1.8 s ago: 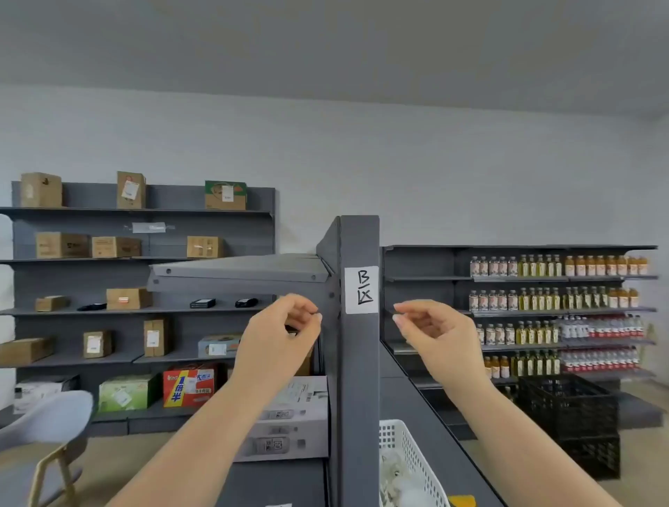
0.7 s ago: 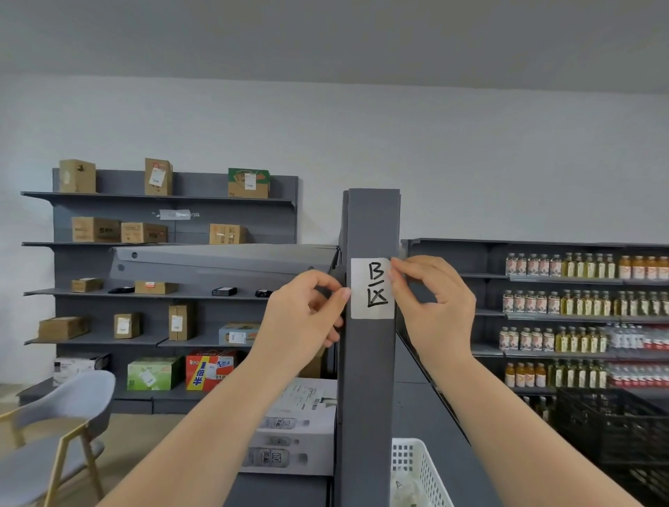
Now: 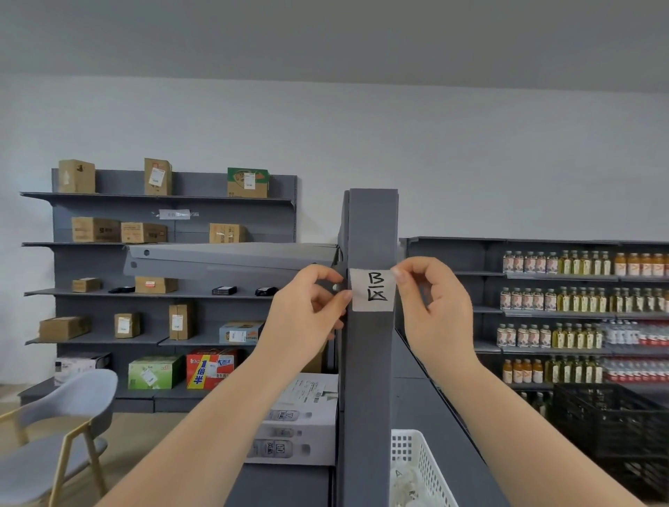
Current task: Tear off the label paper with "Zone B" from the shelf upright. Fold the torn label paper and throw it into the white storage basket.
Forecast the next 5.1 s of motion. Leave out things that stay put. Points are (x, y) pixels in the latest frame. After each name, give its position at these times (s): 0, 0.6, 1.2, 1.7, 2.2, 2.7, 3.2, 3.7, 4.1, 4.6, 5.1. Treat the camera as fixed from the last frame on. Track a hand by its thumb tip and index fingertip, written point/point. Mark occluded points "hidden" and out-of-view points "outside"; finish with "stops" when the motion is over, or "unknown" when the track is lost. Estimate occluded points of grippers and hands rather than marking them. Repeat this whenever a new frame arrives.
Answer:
white "Zone B" label: (374, 290) (398, 365) (424, 461) (416, 486) (425, 499) (455, 504) outside outside outside outside (434, 496)
left hand: (348, 291)/(343, 279) (366, 336)/(421, 399) (426, 463)/(446, 471) (423, 470)/(444, 490) (432, 504)/(440, 489) (451, 494)/outside outside outside outside outside outside
right hand: (398, 268)/(396, 270) (417, 327)/(413, 328) (448, 452)/(444, 450) (429, 481)/(424, 472) (435, 498)/(439, 492) (464, 500)/(463, 500) outside outside outside outside (440, 491)/(437, 488)

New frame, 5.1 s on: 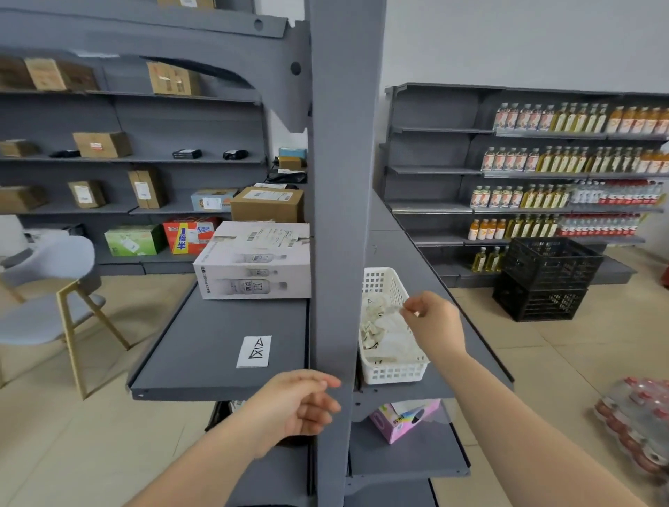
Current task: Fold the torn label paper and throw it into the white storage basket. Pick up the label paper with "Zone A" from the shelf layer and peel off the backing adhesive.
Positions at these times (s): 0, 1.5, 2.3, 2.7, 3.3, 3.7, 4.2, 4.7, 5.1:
white "Zone A" label: (254, 351) (240, 368) (231, 351) (250, 330) (304, 306) (342, 323) (365, 320) (398, 291) (418, 281)
translucent label backing paper: hidden hidden hidden hidden hidden (326, 325) (329, 343) (337, 326) (395, 336)
left hand: (323, 385)/(339, 387) (237, 396)/(245, 397) (242, 362)/(252, 363) (260, 334)/(268, 332) (315, 318)/(319, 322) (322, 329)/(330, 336) (302, 341)/(313, 350) (309, 341)/(321, 349) (387, 348)/(391, 349)
right hand: (407, 308)/(405, 306) (249, 396)/(245, 385) (245, 361)/(242, 358) (266, 332)/(260, 326) (327, 317)/(323, 314) (365, 321)/(364, 323) (399, 311)/(397, 312) (437, 288)/(434, 288) (448, 283)/(446, 284)

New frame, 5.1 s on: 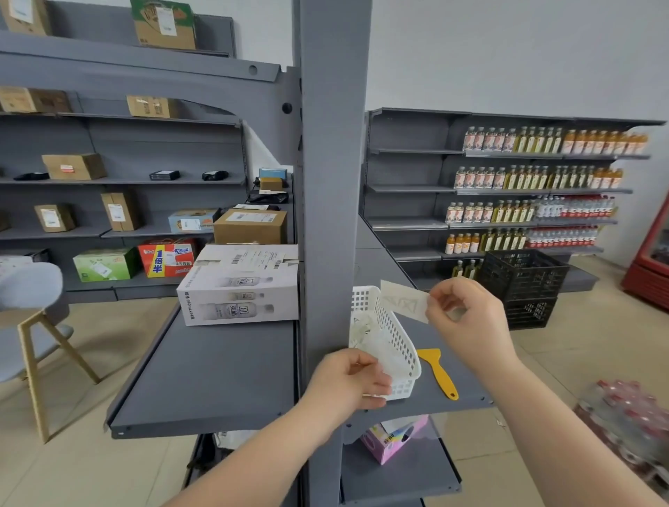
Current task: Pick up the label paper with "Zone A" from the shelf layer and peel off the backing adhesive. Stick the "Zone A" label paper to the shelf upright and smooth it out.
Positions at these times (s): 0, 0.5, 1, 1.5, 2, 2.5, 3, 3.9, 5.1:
white "Zone A" label: (405, 301) (412, 313) (396, 303) (396, 248) (364, 171) (334, 94) (333, 103) stops
translucent label backing paper: (385, 355) (395, 334) (393, 342) (390, 356) (390, 356) hidden hidden hidden hidden
left hand: (377, 367)/(381, 368) (391, 339)/(379, 331) (385, 299)/(407, 309) (385, 242)/(403, 239) (348, 191)/(362, 220) (314, 115)/(336, 152) (313, 118)/(333, 156) (342, 33)/(294, 32) (315, 138)/(295, 43)
right hand: (432, 301)/(430, 302) (437, 314)/(435, 316) (403, 332)/(402, 330) (419, 210)/(415, 208) (393, 129)/(393, 132) (361, 49)/(358, 60) (360, 63)/(369, 76) (335, 45)/(365, 46) (347, 143)/(366, 145)

